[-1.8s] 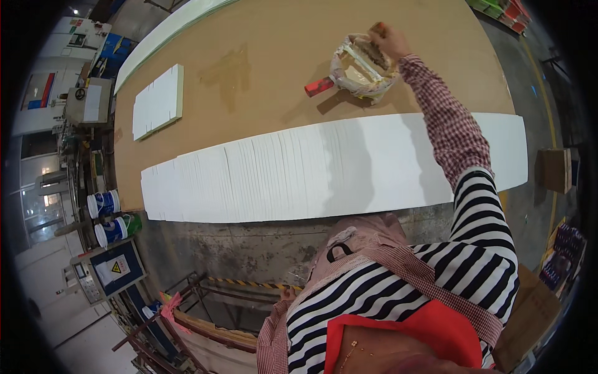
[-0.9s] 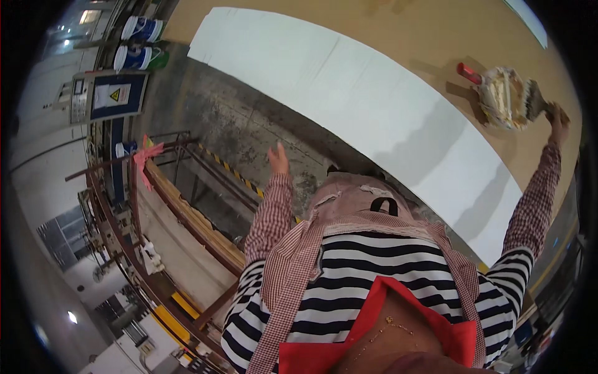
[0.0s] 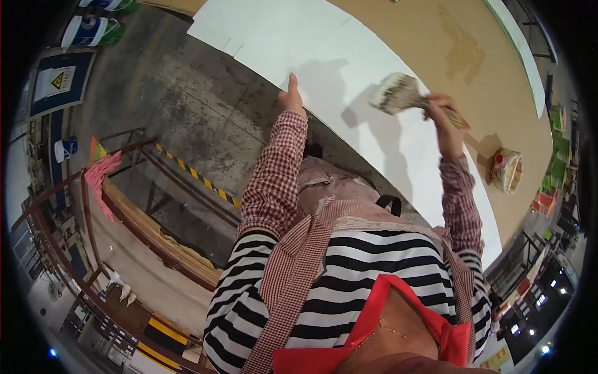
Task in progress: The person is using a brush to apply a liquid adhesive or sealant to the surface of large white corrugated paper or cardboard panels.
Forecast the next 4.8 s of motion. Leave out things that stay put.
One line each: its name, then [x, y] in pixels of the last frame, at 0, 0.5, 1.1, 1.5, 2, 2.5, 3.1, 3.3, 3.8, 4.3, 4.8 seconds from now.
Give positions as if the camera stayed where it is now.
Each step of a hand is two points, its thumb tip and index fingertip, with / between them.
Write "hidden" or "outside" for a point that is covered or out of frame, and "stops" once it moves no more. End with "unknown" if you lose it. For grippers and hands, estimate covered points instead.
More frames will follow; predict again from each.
wide wooden-handled glue brush: [416, 101] [397, 101] [362, 62] [436, 169] [405, 108] [442, 145] [425, 145] [382, 70] [426, 112] [400, 83] [388, 63]
left hand: [292, 75]/[284, 91] [292, 73]/[288, 84] [294, 71]/[289, 81] [290, 73]/[287, 81] [288, 71]/[268, 85] [288, 72]/[271, 86] [294, 73]/[286, 78] [297, 74]/[287, 75] [298, 73]/[290, 78] stops
right hand: [434, 108]/[433, 107] [397, 103]/[404, 105] [369, 66]/[373, 64] [438, 166]/[442, 169] [413, 110]/[416, 112] [446, 145]/[448, 148] [425, 137]/[431, 140] [391, 72]/[395, 75] [430, 106]/[430, 110] [405, 78]/[409, 83] [396, 60]/[400, 65]

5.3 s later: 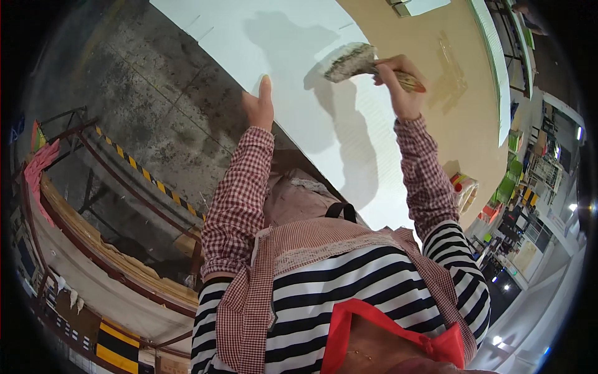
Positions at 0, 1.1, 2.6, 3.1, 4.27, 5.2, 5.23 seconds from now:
wide wooden-handled glue brush: [370, 67] [367, 64] [344, 90] [327, 91] [323, 96] [346, 134] [350, 138]
right hand: [383, 73]/[385, 77] [380, 65]/[381, 70] [348, 86]/[354, 89] [335, 90]/[342, 93] [332, 98]/[338, 100] [354, 130]/[358, 131] [356, 133]/[360, 134]

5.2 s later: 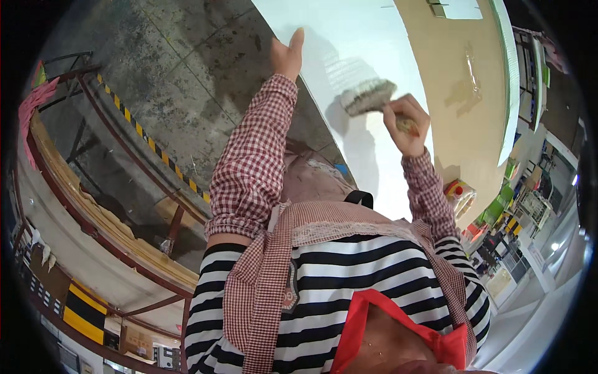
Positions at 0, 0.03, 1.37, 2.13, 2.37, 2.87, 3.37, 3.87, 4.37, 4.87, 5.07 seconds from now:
wide wooden-handled glue brush: [379, 106] [382, 110] [393, 83] [436, 120] [459, 96] [411, 99] [415, 111] [419, 133] [424, 149] stops
left hand: [303, 32]/[284, 37] [302, 32]/[283, 36] [292, 31]/[274, 33] [287, 30]/[273, 35] [289, 64]/[280, 65] [297, 78]/[287, 74] [299, 88]/[289, 83] [301, 91]/[290, 84] [315, 110]/[299, 104] [309, 107]/[297, 98] [315, 113]/[301, 104]
right hand: [388, 103]/[391, 105] [390, 107]/[393, 108] [398, 84]/[403, 88] [450, 135]/[447, 129] [476, 109]/[469, 96] [419, 96]/[417, 100] [424, 110]/[419, 111] [428, 130]/[422, 130] [431, 145]/[427, 146] [434, 152]/[428, 152] [431, 151]/[427, 151]

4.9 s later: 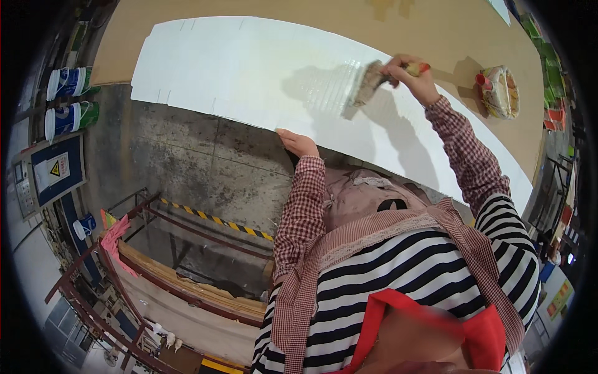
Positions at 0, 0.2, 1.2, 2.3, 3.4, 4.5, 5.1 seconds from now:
wide wooden-handled glue brush: [380, 79] [386, 78] [302, 41] [353, 87] [331, 110] [374, 124] [379, 124]
left hand: [278, 131]/[276, 130] [283, 131]/[280, 131] [304, 133]/[302, 133] [317, 135]/[317, 135] [315, 137]/[316, 132] [311, 136]/[312, 132] [308, 136]/[307, 131]
right hand: [388, 69]/[387, 74] [394, 70]/[393, 74] [305, 32]/[307, 36] [358, 83]/[358, 81] [333, 108]/[334, 105] [383, 130]/[381, 127] [389, 128]/[387, 125]

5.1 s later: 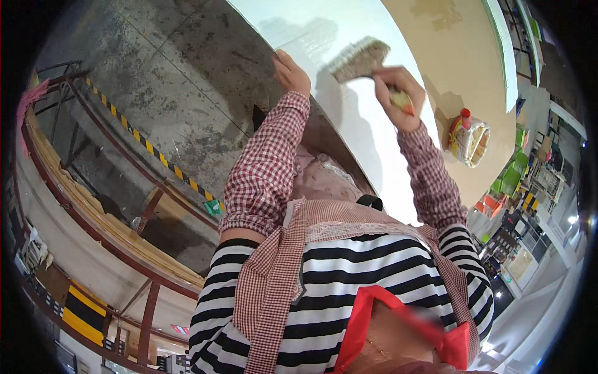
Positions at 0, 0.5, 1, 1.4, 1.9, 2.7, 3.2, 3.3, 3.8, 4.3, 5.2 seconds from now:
wide wooden-handled glue brush: [373, 73] [391, 65] [380, 85] [388, 74] [449, 118] [401, 75] [406, 82] [411, 76] [412, 90] [417, 96] [427, 132]
left hand: [280, 51]/[277, 53] [292, 71]/[279, 75] [292, 73]/[286, 74] [293, 71]/[284, 71] [292, 80]/[283, 78] [296, 85]/[288, 84] [296, 85]/[288, 84] [296, 85]/[287, 85] [293, 83]/[284, 81] [296, 93]/[284, 93] [314, 107]/[301, 103]
right hand: [381, 83]/[381, 79] [395, 66]/[397, 69] [388, 70]/[395, 77] [395, 75]/[395, 80] [468, 134]/[461, 123] [414, 70]/[410, 74] [417, 78]/[415, 82] [421, 72]/[418, 76] [422, 88]/[419, 91] [431, 95]/[428, 97] [438, 131]/[433, 130]

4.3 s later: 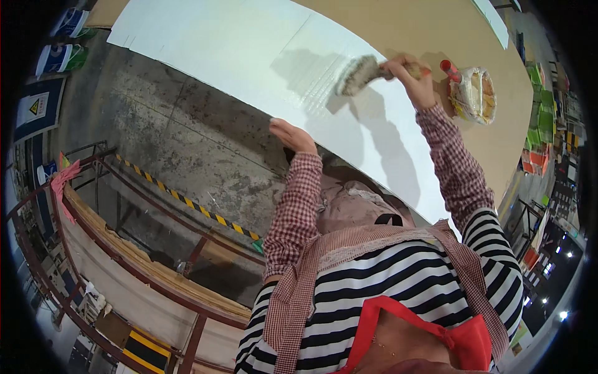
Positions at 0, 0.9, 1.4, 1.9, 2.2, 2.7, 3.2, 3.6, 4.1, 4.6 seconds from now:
wide wooden-handled glue brush: [377, 73] [411, 105] [414, 112] [364, 65] [399, 121] [377, 133] [396, 146] [385, 138] [404, 148] [318, 84]
left hand: [272, 123]/[270, 125] [294, 129]/[289, 129] unknown
right hand: [389, 65]/[388, 68] [422, 99]/[418, 101] [423, 101]/[422, 106] [370, 55]/[373, 60] [403, 116]/[409, 121] [381, 132]/[384, 130] [404, 146]/[406, 146] [395, 142]/[398, 142] [407, 140]/[414, 143] [320, 87]/[326, 80]

